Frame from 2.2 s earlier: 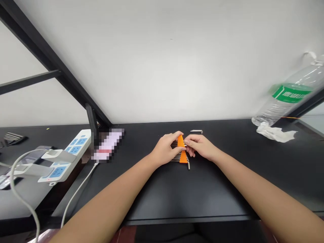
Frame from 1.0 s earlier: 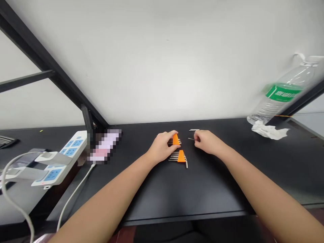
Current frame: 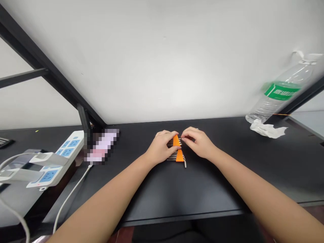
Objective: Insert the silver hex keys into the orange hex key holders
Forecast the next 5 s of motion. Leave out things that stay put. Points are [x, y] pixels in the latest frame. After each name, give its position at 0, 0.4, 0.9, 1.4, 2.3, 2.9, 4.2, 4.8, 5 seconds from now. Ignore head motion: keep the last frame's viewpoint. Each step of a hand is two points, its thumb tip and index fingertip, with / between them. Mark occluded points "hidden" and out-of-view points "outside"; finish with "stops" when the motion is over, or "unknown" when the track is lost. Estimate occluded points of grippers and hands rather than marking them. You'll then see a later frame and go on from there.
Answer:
thin silver hex key: hidden [193, 129] [193, 133] [193, 133] [182, 136] [181, 139] hidden hidden hidden
thin silver hex key: hidden hidden hidden hidden hidden hidden [195, 137] [182, 136] [182, 136]
right hand: [185, 139]/[181, 141] [199, 131]/[195, 131] [198, 132]/[196, 135] [200, 133]/[199, 138] [190, 137]/[185, 140] [190, 141]/[183, 143] [201, 142]/[201, 143] [190, 136]/[187, 139] [190, 136]/[187, 139]

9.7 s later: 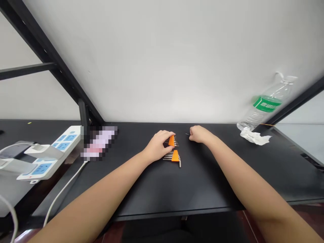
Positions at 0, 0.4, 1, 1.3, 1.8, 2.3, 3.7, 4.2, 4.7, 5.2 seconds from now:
silver hex key: hidden hidden hidden hidden hidden hidden hidden [178, 143] [184, 151] [179, 153]
small silver hex key: [188, 134] [178, 135] [177, 136] [177, 137] [177, 137] hidden hidden hidden hidden hidden
left hand: [172, 146]/[175, 136] [172, 146]/[176, 136] [173, 147]/[176, 136] [174, 149]/[177, 139] [176, 149]/[180, 134] [169, 142]/[169, 129] [169, 150]/[170, 144] [173, 149]/[171, 144] [172, 149]/[170, 143] [174, 149]/[173, 144]
right hand: [192, 138]/[191, 138] [185, 138]/[184, 139] [183, 138]/[182, 141] [181, 139]/[179, 145] [176, 137]/[180, 140] [178, 143]/[182, 146] [189, 155]/[195, 158] [183, 147]/[183, 145] [187, 154]/[192, 153] [187, 153]/[187, 154]

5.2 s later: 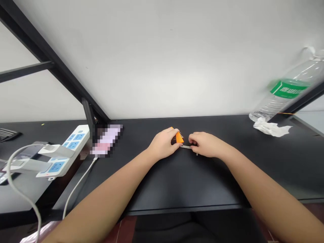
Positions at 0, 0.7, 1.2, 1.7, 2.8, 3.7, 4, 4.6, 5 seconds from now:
silver hex key: hidden [185, 138] [191, 143] hidden hidden [187, 149] stops
silver hex key: hidden hidden hidden [185, 136] hidden [188, 148] stops
right hand: [195, 147]/[195, 148] [189, 140]/[188, 140] [193, 148]/[195, 147] [188, 138]/[188, 140] [189, 142]/[188, 143] [199, 143]/[201, 145] [192, 150]/[195, 148] [187, 136]/[185, 137] [187, 136]/[186, 136]

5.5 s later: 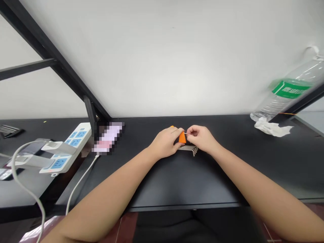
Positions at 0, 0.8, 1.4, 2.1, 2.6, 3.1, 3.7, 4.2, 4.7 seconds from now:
large silver hex key: [186, 150] [186, 150] [186, 150] [186, 150] [186, 150] [190, 146] [190, 134] [186, 141] hidden
thin silver hex key: [186, 134] [190, 145] hidden hidden hidden hidden hidden hidden hidden
small silver hex key: hidden hidden [185, 133] [193, 142] [192, 143] hidden hidden hidden hidden
right hand: [188, 137]/[188, 137] [193, 153]/[195, 151] [188, 134]/[185, 136] [199, 144]/[201, 144] [197, 147]/[196, 147] [199, 146]/[198, 148] [198, 135]/[195, 138] [192, 140]/[189, 142] [196, 145]/[197, 148]

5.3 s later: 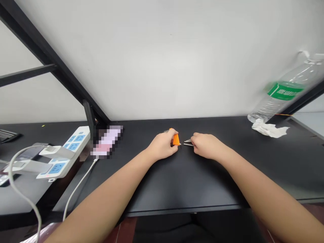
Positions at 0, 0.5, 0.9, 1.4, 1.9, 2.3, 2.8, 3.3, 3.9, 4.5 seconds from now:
silver hex key: [189, 144] [184, 140] [182, 141] hidden hidden hidden hidden hidden hidden hidden
right hand: [197, 145]/[197, 147] [192, 139]/[191, 143] [187, 144]/[181, 145] [196, 141]/[196, 145] [193, 143]/[191, 144] [192, 141]/[188, 144] [194, 139]/[192, 141] [198, 141]/[197, 143] [193, 140]/[191, 143] [191, 140]/[187, 144]

